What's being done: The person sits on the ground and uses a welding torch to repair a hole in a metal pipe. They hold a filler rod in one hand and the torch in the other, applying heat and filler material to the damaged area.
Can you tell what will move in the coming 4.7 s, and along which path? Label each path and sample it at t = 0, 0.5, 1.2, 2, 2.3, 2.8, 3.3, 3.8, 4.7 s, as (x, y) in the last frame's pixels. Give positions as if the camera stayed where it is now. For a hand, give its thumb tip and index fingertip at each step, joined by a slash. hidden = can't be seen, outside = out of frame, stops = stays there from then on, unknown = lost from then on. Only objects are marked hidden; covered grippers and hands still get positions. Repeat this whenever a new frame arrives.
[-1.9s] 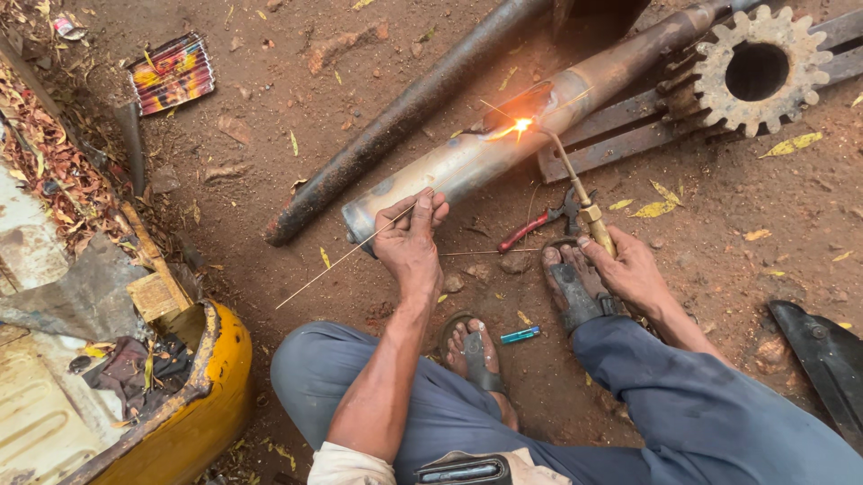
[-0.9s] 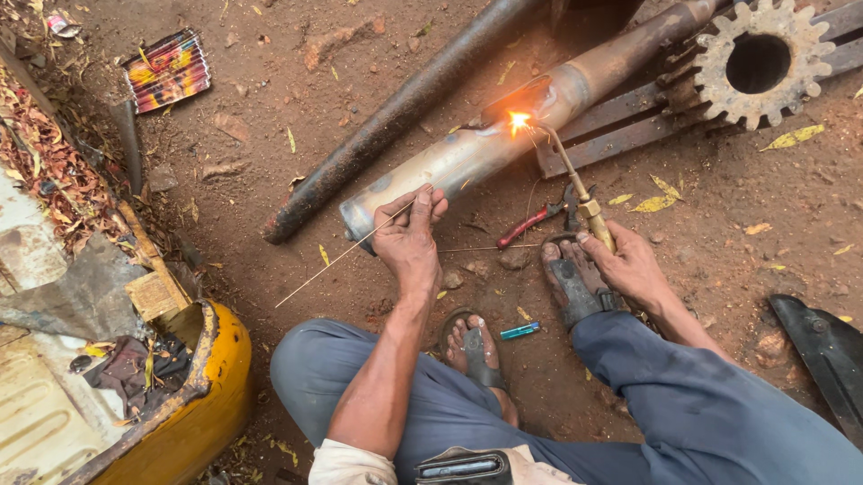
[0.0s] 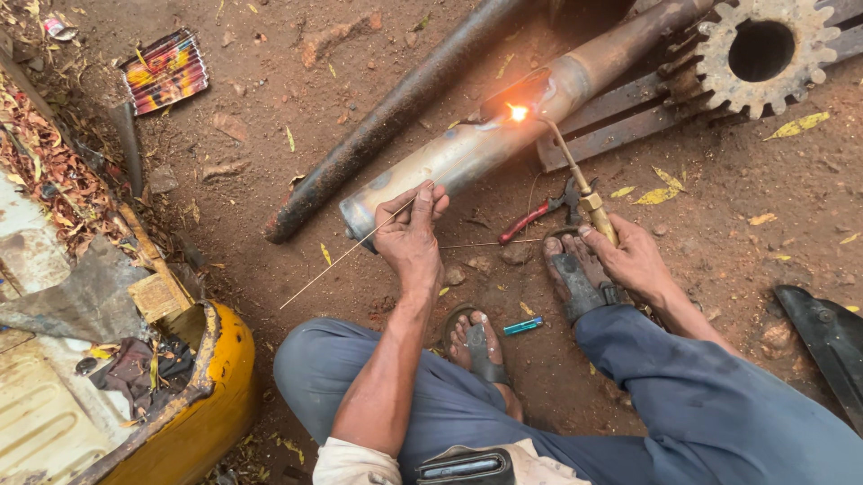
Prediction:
brass gas welding torch: (592, 201) (591, 202) (590, 203) (591, 202) (591, 204) (591, 204) (590, 204) (589, 206) (700, 173)
thin metal filler rod: (359, 244) (360, 245) (361, 245) (360, 246) (362, 248) (362, 250) (364, 250) (367, 250) (389, 245)
left hand: (423, 192)/(416, 190) (423, 192)/(416, 190) (426, 193)/(420, 190) (426, 192)/(419, 189) (428, 192)/(421, 190) (425, 192)/(419, 190) (431, 194)/(425, 192) (430, 195)/(425, 193) (447, 187)/(443, 193)
right hand: (585, 231)/(595, 242) (585, 232)/(590, 240) (584, 234)/(591, 243) (586, 233)/(591, 242) (585, 233)/(591, 240) (585, 234)/(592, 243) (585, 235)/(593, 243) (583, 236)/(590, 240) (672, 213)/(668, 201)

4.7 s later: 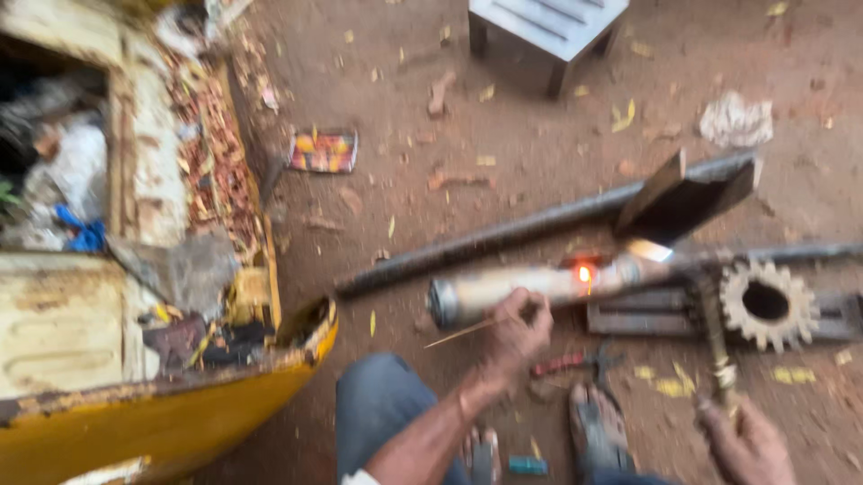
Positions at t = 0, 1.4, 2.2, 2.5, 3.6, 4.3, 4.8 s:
brass gas welding torch: (723, 372) (653, 367) (644, 361) (645, 363) (638, 363) stops
left hand: (544, 298)/(537, 303) (538, 295)/(526, 290) (536, 302)/(529, 298) (529, 306)/(523, 302) (536, 308)/(530, 305) stops
right hand: (698, 395)/(694, 389) (628, 394)/(628, 402) (628, 380)/(635, 392) (627, 392)/(637, 414) (622, 393)/(633, 415) (627, 385)/(630, 400) (619, 394)/(631, 416)

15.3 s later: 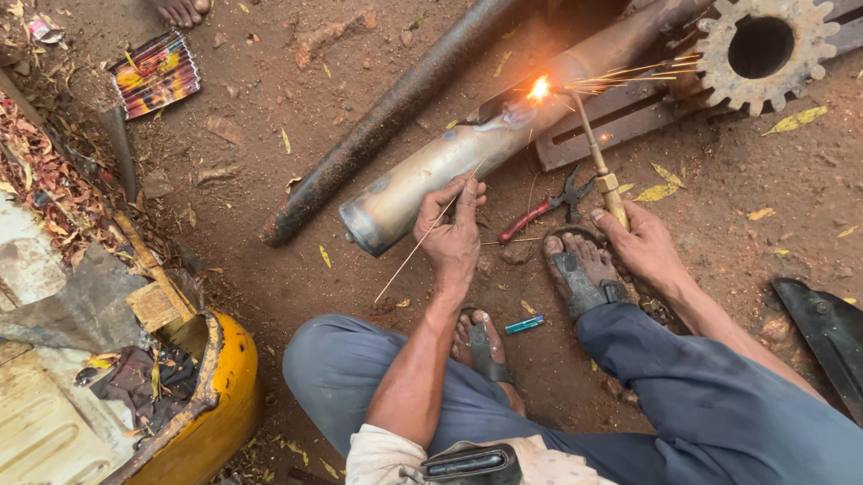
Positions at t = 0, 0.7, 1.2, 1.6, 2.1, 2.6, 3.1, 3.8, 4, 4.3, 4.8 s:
thin metal filler rod: (430, 230) (430, 233) (417, 219) (409, 230) (413, 231) (411, 229) (412, 230) (420, 230) stops
left hand: (471, 186)/(465, 184) (472, 187)/(467, 186) (455, 192)/(444, 190) (456, 187)/(445, 185) (462, 188)/(454, 185) (459, 187)/(451, 183) (460, 187)/(453, 183) (466, 189)/(459, 185) stops

